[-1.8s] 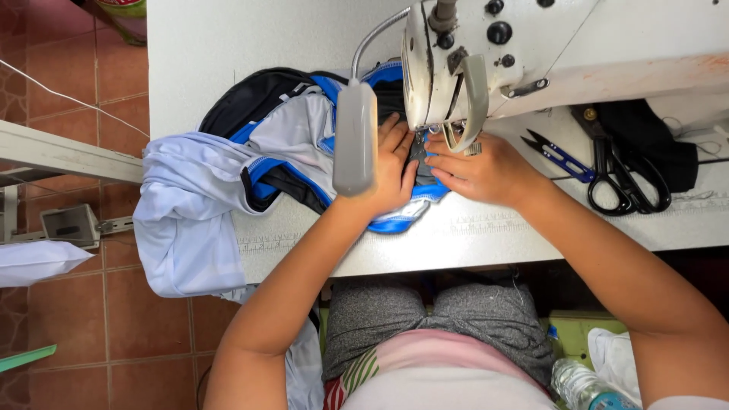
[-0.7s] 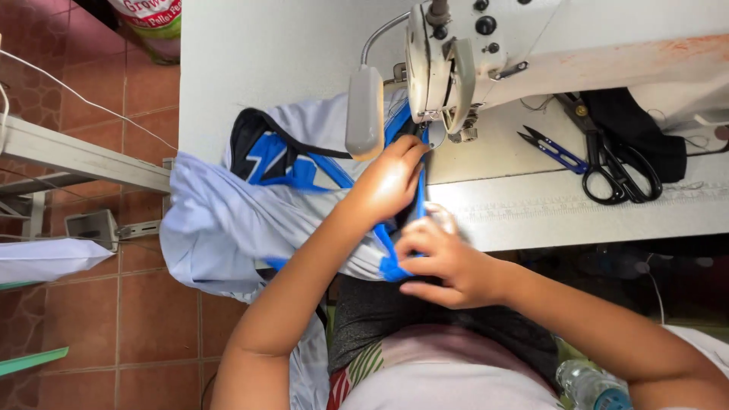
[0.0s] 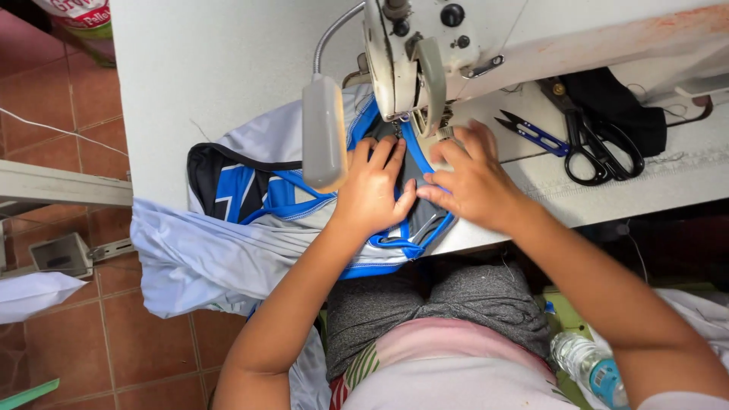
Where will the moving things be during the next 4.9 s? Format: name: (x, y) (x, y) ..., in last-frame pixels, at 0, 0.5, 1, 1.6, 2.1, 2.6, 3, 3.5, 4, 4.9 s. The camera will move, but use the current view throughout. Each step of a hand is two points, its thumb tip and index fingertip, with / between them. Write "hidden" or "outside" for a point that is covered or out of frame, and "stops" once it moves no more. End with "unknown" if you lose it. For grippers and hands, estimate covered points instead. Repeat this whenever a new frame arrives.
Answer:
light gray sports jersey with blue trim: (290, 216) (283, 216) (282, 204) (275, 196) (268, 196) (254, 215) (233, 217) (286, 207) (292, 204) (281, 202)
left hand: (412, 181)/(403, 143) (403, 165)/(401, 148) (399, 159)/(397, 144) (392, 144)/(390, 131) (365, 142)/(364, 122) (165, 270)/(144, 263) (159, 207)/(158, 178) (422, 203)/(406, 157) (410, 208)/(401, 152) (404, 200)/(397, 176)
right hand: (418, 193)/(432, 177) (419, 190)/(412, 168) (417, 187)/(414, 168) (418, 184)/(409, 160) (419, 173)/(403, 155) (364, 226)/(378, 217) (406, 296)/(410, 295) (445, 243)/(448, 213) (430, 202)/(440, 201) (414, 205)/(410, 180)

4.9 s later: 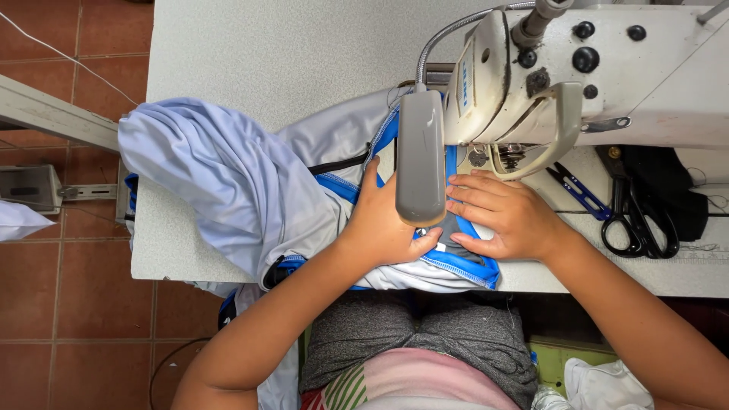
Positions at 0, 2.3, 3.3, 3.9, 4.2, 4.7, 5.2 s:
light gray sports jersey with blue trim: (308, 199) (302, 179) (308, 201) (303, 196) (301, 193) (300, 183) (294, 173)
left hand: (439, 229)/(437, 202) (452, 191)/(458, 177) (446, 223)/(444, 187) (436, 197)/(438, 191) (439, 194)/(437, 187) (432, 188)/(434, 180) (428, 174)/(433, 165)
right hand: (449, 236)/(449, 210) (442, 311)/(436, 288) (466, 225)/(472, 215) (456, 210)/(459, 206) (455, 218)/(455, 203) (450, 207)/(453, 198) (444, 205)/(445, 200)

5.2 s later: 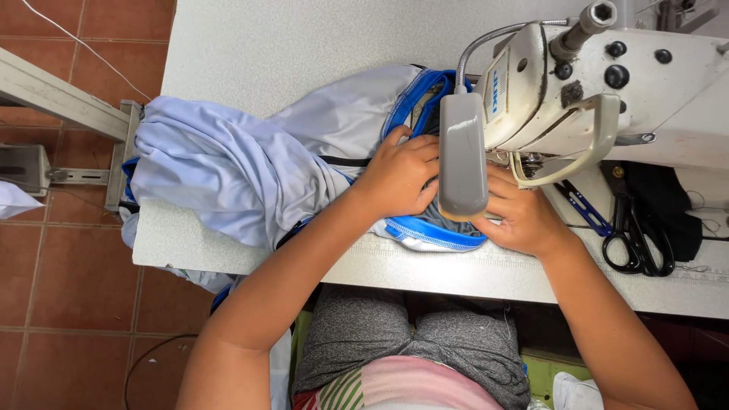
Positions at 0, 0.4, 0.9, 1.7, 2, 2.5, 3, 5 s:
light gray sports jersey with blue trim: (310, 169) (312, 166) (325, 202) (319, 188) (318, 180) (316, 167) (324, 179) (322, 161)
left hand: (441, 179)/(446, 170) (450, 184)/(454, 159) (450, 219)/(463, 179) (443, 220)/(451, 203) (449, 221)/(451, 197) (428, 156)/(447, 164) (444, 208)/(453, 194) (422, 156)/(437, 162)
right hand: (457, 209)/(458, 205) (472, 221)/(468, 214) (477, 249)/(487, 237) (465, 236)/(470, 221) (463, 233)/(469, 216) (463, 237)/(471, 234) (461, 204)/(469, 192) (468, 194)/(475, 178)

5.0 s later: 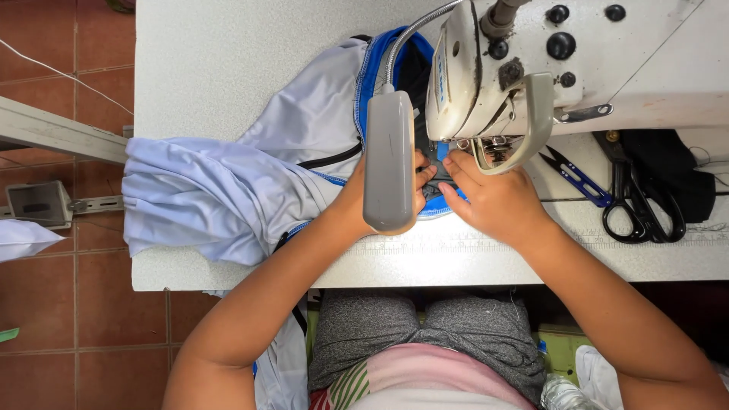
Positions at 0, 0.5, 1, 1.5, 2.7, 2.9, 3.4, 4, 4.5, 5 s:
light gray sports jersey with blue trim: (290, 171) (290, 168) (287, 167) (284, 165) (283, 168) (284, 168) (287, 164) (285, 127) (278, 126) (264, 157)
left hand: (394, 150)/(409, 155) (388, 145)/(410, 149) (391, 144)/(415, 138) (424, 170)/(425, 158) (430, 188)/(425, 163) (430, 188)/(420, 157) (424, 156)/(422, 114) (416, 145)/(453, 116) (419, 135)/(434, 107) (421, 154)/(421, 115)
right hand: (443, 184)/(449, 167) (443, 183)/(449, 158) (444, 178)/(451, 149) (443, 176)/(451, 144) (456, 166)/(451, 145) (477, 159)/(457, 142) (471, 163)/(464, 154) (451, 179)/(443, 183) (449, 180)/(447, 177) (457, 167)/(447, 155)

